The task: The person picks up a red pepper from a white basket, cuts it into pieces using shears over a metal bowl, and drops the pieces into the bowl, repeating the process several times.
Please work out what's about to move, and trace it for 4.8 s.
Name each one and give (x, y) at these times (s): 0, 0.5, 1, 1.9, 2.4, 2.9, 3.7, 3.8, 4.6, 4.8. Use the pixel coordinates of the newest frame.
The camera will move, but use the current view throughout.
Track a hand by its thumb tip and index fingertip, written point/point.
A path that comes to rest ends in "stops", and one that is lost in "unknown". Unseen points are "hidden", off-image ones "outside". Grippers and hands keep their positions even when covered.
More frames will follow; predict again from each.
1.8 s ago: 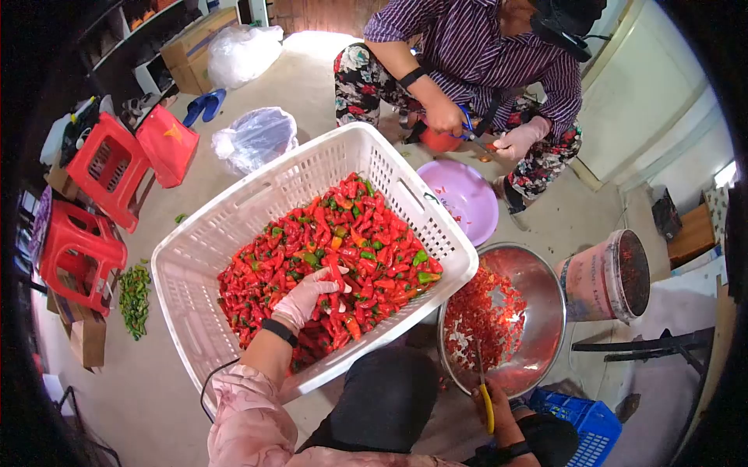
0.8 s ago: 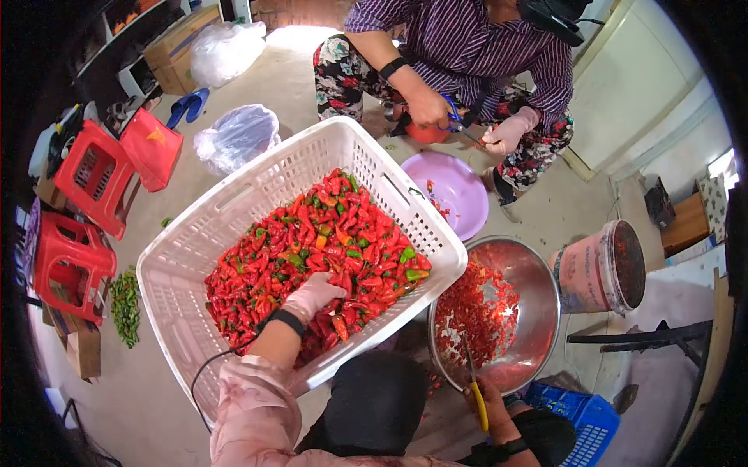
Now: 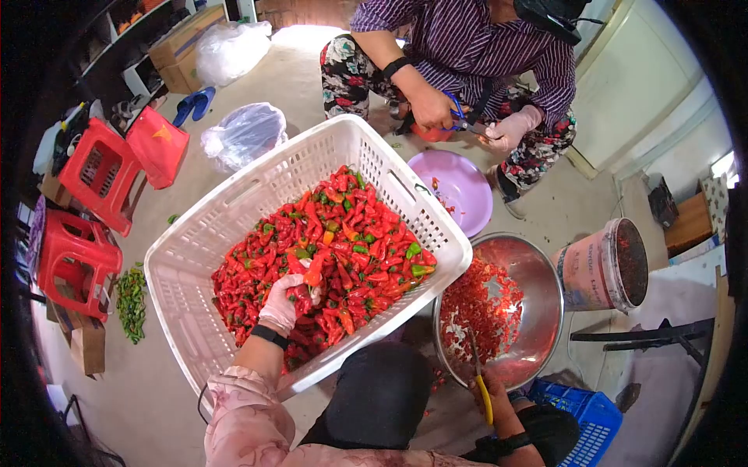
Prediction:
yellow-handled shears: (479, 377) (477, 376) (483, 375) (484, 380) (487, 383) (514, 408) (529, 426) (525, 422) (522, 419) (516, 416)
handful of red peppers: (305, 287) (312, 293) (298, 290) (303, 291) (307, 292) (529, 412) (516, 390) (515, 392) (496, 403) (499, 394)
left hand: (299, 277)/(309, 266) (311, 289)/(321, 273) (302, 277)/(303, 271) (333, 294)/(342, 289) (312, 273)/(316, 269) (548, 388)/(550, 383) (523, 396)/(528, 380) (525, 397)/(528, 387) (511, 390)/(511, 383) (508, 392)/(509, 385)
right hand: (469, 385)/(473, 372) (466, 386)/(470, 371) (472, 386)/(476, 369) (473, 389)/(477, 374) (478, 394)/(484, 376) (505, 421)/(510, 388) (517, 435)/(520, 422) (521, 427)/(519, 411) (512, 428)/(519, 414) (507, 428)/(518, 413)

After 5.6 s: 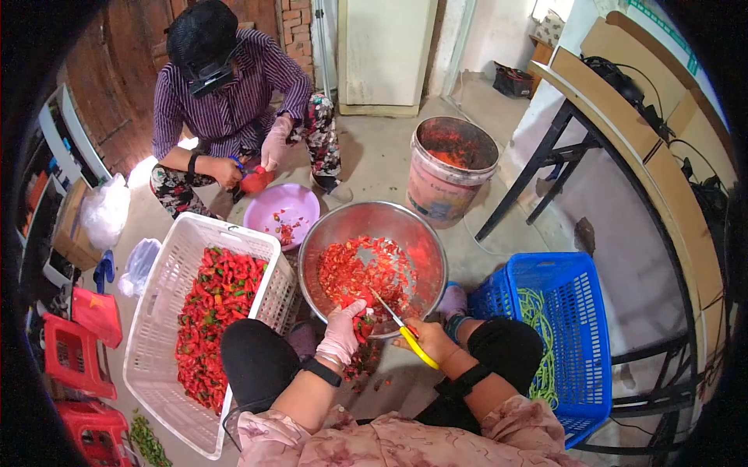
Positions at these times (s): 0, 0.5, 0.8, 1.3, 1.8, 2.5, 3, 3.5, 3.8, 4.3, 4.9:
left hand: (362, 301)/(362, 299) (364, 305)/(365, 305) (360, 301)/(361, 300) (370, 305)/(368, 299) (363, 301)/(363, 294) (367, 302)/(366, 300) (365, 300)/(365, 296) (366, 302)/(367, 298) (359, 298)/(365, 303) (365, 298)/(367, 297) (352, 290)/(360, 296)

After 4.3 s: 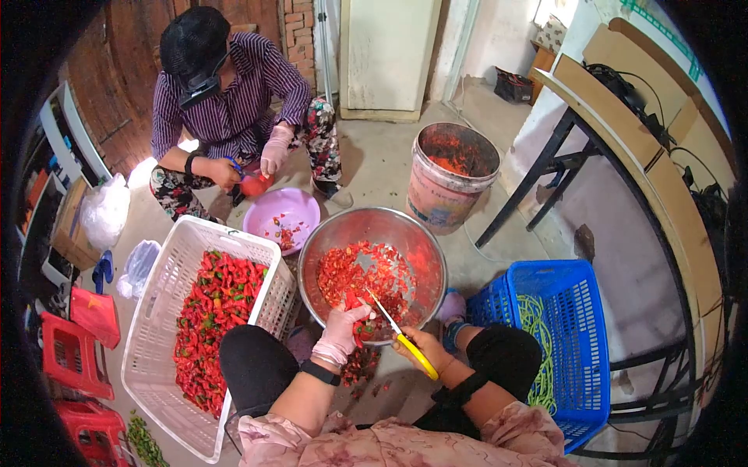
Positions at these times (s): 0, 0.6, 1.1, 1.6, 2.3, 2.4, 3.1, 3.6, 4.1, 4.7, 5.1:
yellow-handled shears: (400, 335) (402, 331) (402, 336) (400, 335) (403, 332) (402, 333) (401, 337) (400, 338) (409, 322) (407, 334) (402, 342)
handful of red peppers: (358, 315) (353, 318) (354, 324) (347, 307) (348, 307) (349, 308) (353, 312) (355, 312) (357, 320) (364, 335) (360, 334)
left hand: (366, 306)/(367, 304) (352, 297)/(360, 304) (358, 303)/(362, 309) (365, 303)/(365, 304) (362, 304)/(363, 307) (363, 307)/(364, 309) (363, 309)/(358, 313) (361, 309)/(356, 313) (369, 325)/(367, 328) (377, 341)/(375, 336) (372, 326)/(372, 318)
right hand: (394, 347)/(393, 338) (397, 338)/(392, 336) (395, 350)/(393, 336) (392, 350)/(402, 321) (394, 346)/(403, 328) (393, 348)/(403, 325) (394, 353)/(405, 326) (392, 352)/(402, 336) (401, 333)/(408, 325) (400, 347)/(406, 334) (397, 358)/(399, 341)

